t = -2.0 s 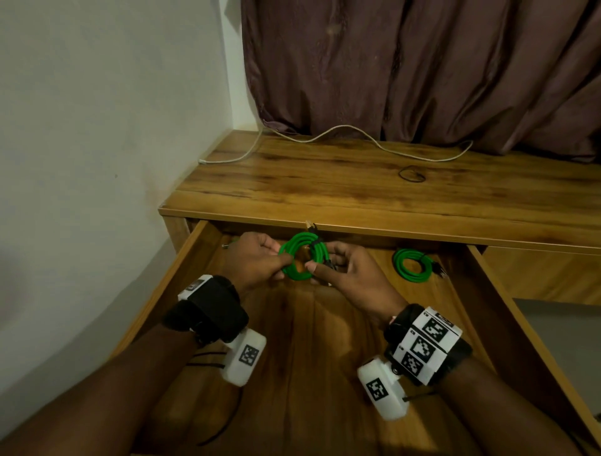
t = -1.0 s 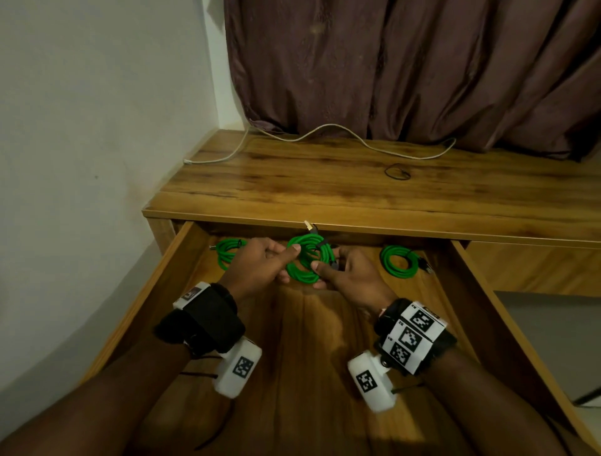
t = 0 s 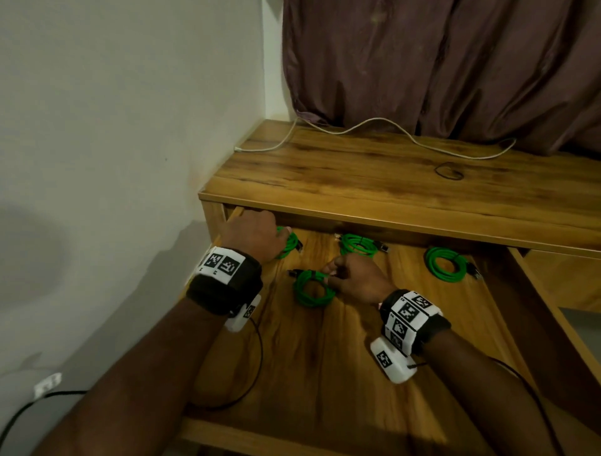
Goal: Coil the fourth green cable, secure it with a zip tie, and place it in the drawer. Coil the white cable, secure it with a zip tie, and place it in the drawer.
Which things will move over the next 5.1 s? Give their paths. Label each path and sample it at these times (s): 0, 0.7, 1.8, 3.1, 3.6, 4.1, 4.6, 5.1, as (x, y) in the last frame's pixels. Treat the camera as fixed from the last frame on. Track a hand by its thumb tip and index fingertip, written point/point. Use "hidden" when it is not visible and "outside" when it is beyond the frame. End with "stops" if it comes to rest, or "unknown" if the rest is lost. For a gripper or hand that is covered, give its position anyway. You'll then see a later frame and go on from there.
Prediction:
coiled green cable: (314, 288) (313, 293) (308, 301) stops
white cable: (370, 119) (370, 119) (370, 119) (370, 119) (394, 115) (429, 116) (409, 141) (400, 129)
left hand: (288, 224)/(267, 229) (293, 234)/(272, 240) (299, 201)/(284, 198) (282, 170)/(279, 141) (303, 158)/(307, 150) (332, 190)/(353, 161) (303, 189)/(315, 161) (292, 175)/(302, 157)
right hand: (327, 279)/(326, 276) (322, 315)/(321, 281) (328, 296)/(332, 269) (343, 286)/(341, 269) (346, 282)/(347, 269) (416, 185)/(425, 179) (369, 173)/(388, 175) (337, 177)/(323, 163)

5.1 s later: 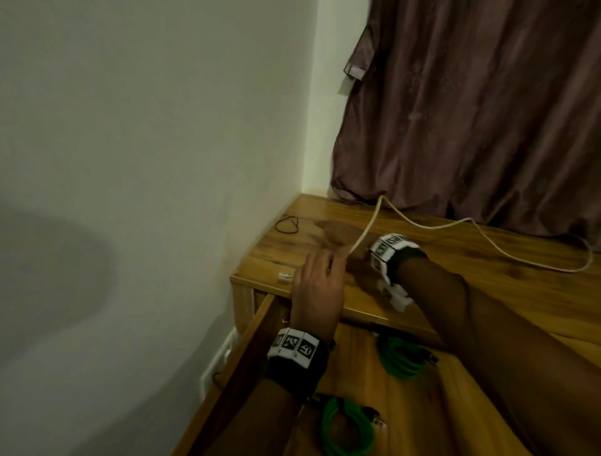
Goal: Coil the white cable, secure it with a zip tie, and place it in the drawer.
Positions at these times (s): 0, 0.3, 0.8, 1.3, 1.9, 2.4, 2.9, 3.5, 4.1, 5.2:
white cable: (449, 225) (479, 243) (575, 337) (592, 382) outside outside outside outside (464, 348) (460, 352)
left hand: (334, 274)/(344, 253) (354, 287)/(375, 257) (422, 360)/(462, 354) (412, 351)/(452, 345) (445, 310)/(427, 335) (412, 299)/(414, 305) (406, 291)/(416, 289) (397, 291)/(410, 287) (423, 313)/(390, 272) (432, 321)/(419, 318)
right hand: (380, 273)/(363, 253) (404, 304)/(405, 267) (491, 378)/(476, 358) (462, 374)/(458, 387) (504, 377)/(476, 338) (457, 402)/(443, 379) (461, 379)/(435, 366) (470, 382)/(450, 365) (489, 382)/(484, 367) (498, 397)/(471, 369)

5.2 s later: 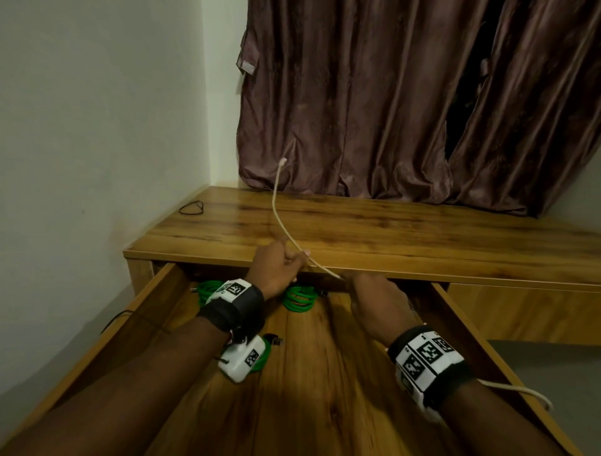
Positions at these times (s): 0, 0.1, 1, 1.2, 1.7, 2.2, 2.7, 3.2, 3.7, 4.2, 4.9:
white cable: (334, 275) (332, 275) (330, 285) (331, 273) (331, 279) (324, 280) (347, 302) (313, 295) (340, 289) (331, 288) (352, 291)
left hand: (308, 251)/(302, 254) (318, 255)/(303, 239) (282, 244)/(274, 225) (281, 244)/(273, 233) (318, 250)/(315, 257) (312, 257)/(303, 263) (301, 265)/(284, 251) (289, 255)/(286, 257) (294, 255)/(282, 230) (304, 272)/(306, 249) (308, 264)/(304, 254)
right hand: (354, 292)/(337, 280) (347, 294)/(334, 282) (342, 293)/(323, 275) (354, 285)/(333, 266) (335, 288)/(328, 279) (344, 288)/(326, 270) (348, 303)/(348, 300) (306, 332)/(318, 327) (333, 287)/(353, 268) (346, 271)/(330, 245) (367, 260)/(365, 255)

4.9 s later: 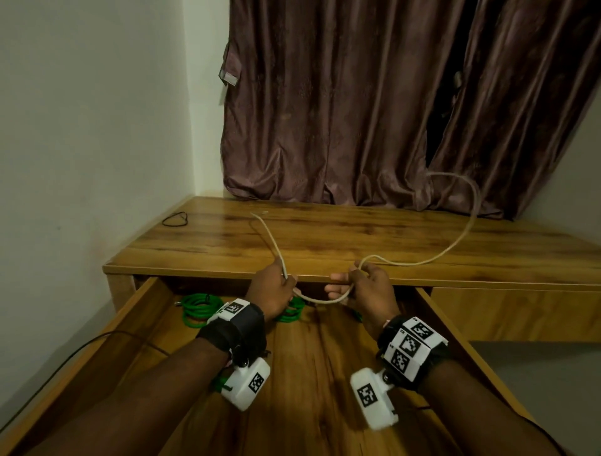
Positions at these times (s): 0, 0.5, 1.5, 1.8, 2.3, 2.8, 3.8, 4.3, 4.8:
white cable: (338, 299) (332, 305) (328, 296) (326, 298) (324, 280) (333, 274) (299, 281) (304, 274) (305, 281)
left hand: (295, 274)/(290, 264) (291, 271)/(295, 246) (277, 262)/(286, 247) (269, 259)/(278, 247) (264, 249)/(266, 250) (317, 273)/(327, 271) (277, 262)/(262, 278) (297, 274)/(312, 269) (298, 274)/(283, 287)
right hand: (352, 268)/(350, 262) (343, 277)/(335, 269) (367, 271)/(354, 276) (353, 285)/(350, 283) (354, 274)/(348, 271) (370, 268)/(363, 268) (351, 267)/(344, 270) (365, 243)/(359, 238) (373, 253)/(360, 259)

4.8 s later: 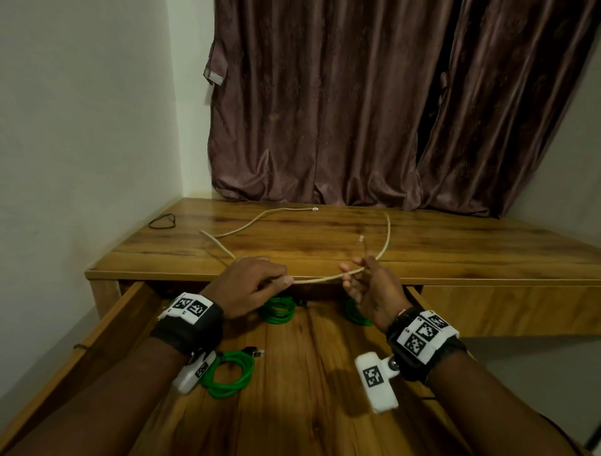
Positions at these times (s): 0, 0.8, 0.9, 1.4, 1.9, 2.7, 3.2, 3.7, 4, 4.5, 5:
white cable: (297, 282) (226, 277) (220, 276) (218, 264) (212, 254) (203, 259) (191, 238) (243, 222) (245, 176) (255, 155) (276, 169)
left hand: (289, 275)/(274, 289) (310, 285)/(302, 294) (303, 281)/(295, 292) (301, 285)/(302, 291) (280, 276)/(282, 287) (270, 282)/(275, 295) (258, 254)/(262, 266) (267, 225)/(246, 218) (286, 223)/(266, 221) (336, 298)/(339, 297) (349, 332)/(320, 340)
right hand: (365, 253)/(351, 259) (338, 265)/(340, 273) (336, 262)/(336, 267) (363, 249)/(358, 241) (379, 250)/(370, 248) (392, 252)/(381, 246) (380, 258)/(387, 247) (319, 272)/(311, 280) (340, 249)/(322, 250) (345, 245)/(339, 233) (364, 246)/(357, 223)

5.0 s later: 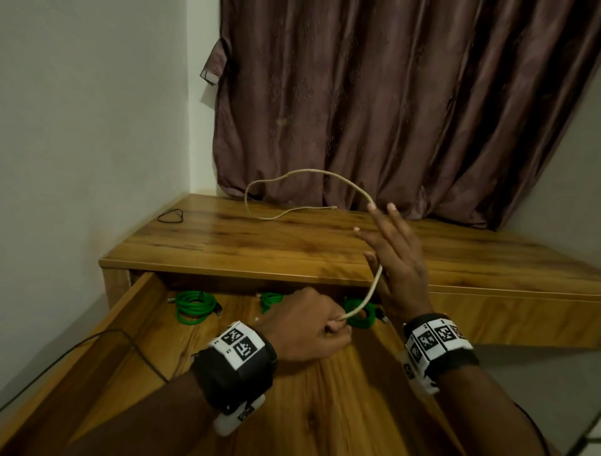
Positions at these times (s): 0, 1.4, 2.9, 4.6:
white cable: (287, 174) (322, 250) (311, 300) (282, 268)
left hand: (347, 329)/(319, 334) (280, 221)/(294, 225) (308, 270)/(312, 286) (329, 260)/(324, 281)
right hand: (365, 250)/(359, 228) (283, 290)/(272, 289) (327, 304)/(335, 303) (299, 318)/(303, 309)

